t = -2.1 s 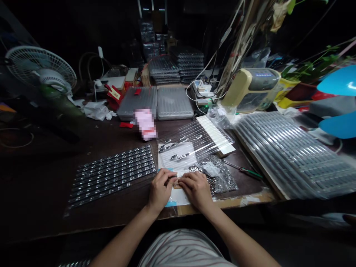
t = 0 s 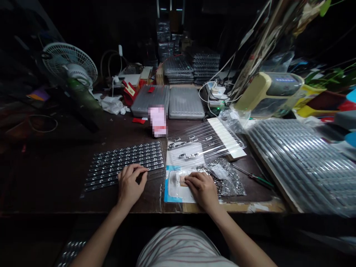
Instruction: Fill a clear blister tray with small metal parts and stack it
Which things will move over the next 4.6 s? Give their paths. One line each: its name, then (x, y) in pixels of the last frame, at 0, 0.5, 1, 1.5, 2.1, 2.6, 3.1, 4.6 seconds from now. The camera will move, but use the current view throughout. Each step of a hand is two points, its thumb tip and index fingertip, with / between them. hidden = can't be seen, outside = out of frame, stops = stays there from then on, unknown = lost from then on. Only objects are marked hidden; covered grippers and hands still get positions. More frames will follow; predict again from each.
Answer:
small metal part: hidden (172, 145) (184, 178) (188, 180) (183, 175) (186, 174) hidden (158, 158)
left hand: (147, 171)/(149, 169) (172, 148)/(171, 148) (183, 179)/(185, 177) (189, 180)/(190, 179) (182, 174)/(183, 173) (186, 174)/(188, 173) (196, 182)/(197, 179) (157, 158)/(158, 157)
right hand: (187, 179)/(185, 178) (206, 180)/(204, 178) (209, 179)/(206, 176) (208, 179)/(205, 175) (187, 179)/(185, 179) (207, 180)/(204, 178) (204, 179)/(201, 177) (189, 180)/(186, 179)

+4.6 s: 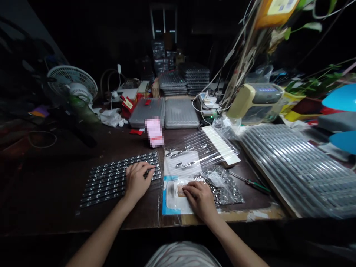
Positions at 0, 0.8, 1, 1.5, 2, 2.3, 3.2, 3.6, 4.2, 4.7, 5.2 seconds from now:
small metal part: hidden (169, 179) (173, 186) (186, 189) (184, 187) (181, 185) (178, 181) stops
left hand: (153, 169)/(155, 167) (169, 178)/(171, 176) (175, 189)/(176, 186) (185, 190)/(187, 188) (182, 187)/(184, 186) (179, 184)/(181, 183) (177, 181)/(179, 179) stops
right hand: (185, 189)/(183, 189) (204, 184)/(202, 183) (205, 186)/(203, 186) (205, 186)/(199, 183) (191, 189)/(190, 189) (185, 189)/(183, 188) (191, 183)/(190, 184) (195, 184)/(192, 183) (192, 185)/(189, 184) (185, 190)/(182, 188) (202, 189)/(200, 184)

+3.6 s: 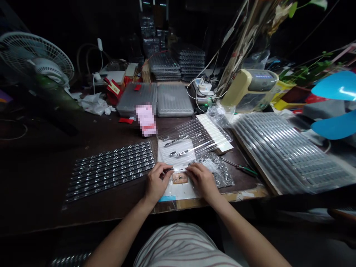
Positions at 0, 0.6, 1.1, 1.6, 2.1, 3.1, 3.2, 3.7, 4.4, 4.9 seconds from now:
small metal part: (172, 170) (171, 169) (172, 170) (172, 170) (173, 170) (174, 169) (161, 169) (147, 172) hidden hidden
small metal part: hidden hidden hidden hidden hidden hidden hidden hidden (167, 141) (176, 176)
left hand: (171, 170)/(173, 168) (171, 169)/(172, 167) (171, 170)/(173, 168) (171, 170)/(173, 169) (187, 177)/(188, 174) (173, 170)/(175, 170) (162, 169)/(162, 168) (146, 173)/(147, 171) (167, 142)/(166, 143) (174, 177)/(177, 174)
right hand: (190, 171)/(187, 171) (187, 173)/(184, 171) (180, 177)/(177, 176) (197, 175)/(195, 171) (200, 174)/(195, 171) (185, 176)/(185, 177) (181, 177)/(181, 177) (180, 178)/(178, 174) (199, 174)/(196, 172) (202, 173)/(197, 167)

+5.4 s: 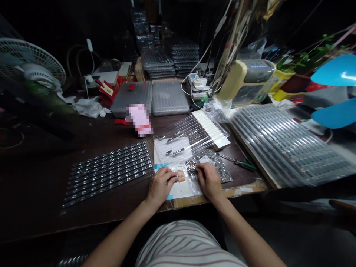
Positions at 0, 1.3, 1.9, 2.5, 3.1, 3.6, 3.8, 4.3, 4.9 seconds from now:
small metal part: (177, 175) (183, 175) (166, 172) (150, 169) hidden hidden hidden hidden hidden
small metal part: hidden hidden hidden hidden (169, 153) (164, 170) (169, 172) (177, 176) (171, 172)
left hand: (176, 176)/(178, 174) (182, 175)/(183, 173) (184, 177)/(186, 177) (149, 169)/(150, 168) (169, 152)/(169, 152) (164, 169)/(168, 167) (169, 175)/(172, 172) (178, 176)/(179, 175) (170, 171)/(172, 170)
right hand: (200, 169)/(195, 165) (195, 170)/(192, 169) (200, 169)/(193, 165) (176, 176)/(176, 176) (197, 175)/(194, 168) (195, 170)/(193, 169) (197, 170)/(193, 167) (197, 171)/(192, 168) (176, 176)/(175, 175)

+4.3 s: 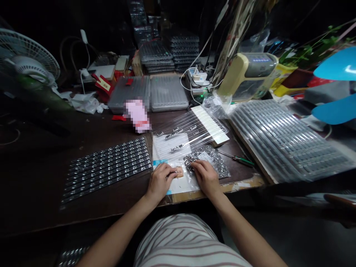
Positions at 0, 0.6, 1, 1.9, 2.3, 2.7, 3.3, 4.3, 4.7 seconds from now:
small metal part: (175, 171) (169, 168) (171, 169) (150, 171) (142, 172) (127, 179) hidden hidden hidden
small metal part: hidden hidden hidden hidden hidden hidden (161, 133) (175, 171) (176, 173)
left hand: (176, 172)/(177, 171) (168, 167)/(170, 166) (172, 168)/(174, 167) (181, 171)/(183, 171) (139, 173)/(140, 171) (124, 181)/(126, 178) (159, 132)/(160, 133) (175, 173)/(176, 171) (176, 173)/(177, 172)
right hand: (195, 167)/(190, 164) (174, 172)/(174, 171) (187, 168)/(185, 164) (193, 167)/(189, 164) (180, 172)/(180, 172) (174, 172)/(173, 170) (193, 169)/(191, 166) (196, 166)/(192, 162) (193, 168)/(189, 165)

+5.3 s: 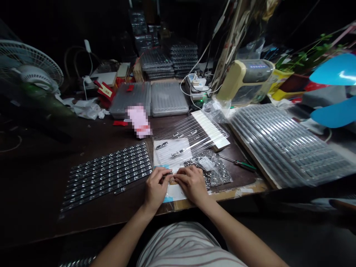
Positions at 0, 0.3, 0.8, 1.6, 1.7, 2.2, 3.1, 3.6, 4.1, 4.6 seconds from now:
small metal part: (171, 174) (172, 173) (168, 174) (162, 174) (148, 177) (128, 184) hidden hidden hidden hidden
small metal part: hidden hidden hidden hidden hidden hidden (157, 157) (175, 177) (177, 178) (172, 173)
left hand: (170, 174)/(172, 172) (171, 173)/(172, 171) (183, 177)/(185, 175) (161, 174)/(163, 173) (147, 177)/(148, 176) (126, 186)/(128, 183) (156, 155)/(158, 151) (175, 178)/(176, 176) (177, 178)/(178, 177) (170, 174)/(172, 171)
right hand: (177, 177)/(174, 172) (194, 176)/(191, 168) (195, 171)/(193, 170) (184, 177)/(183, 176) (178, 178)/(177, 178) (182, 174)/(180, 168) (191, 174)/(188, 172) (188, 173)/(185, 171) (187, 173)/(184, 171) (177, 177)/(175, 172)

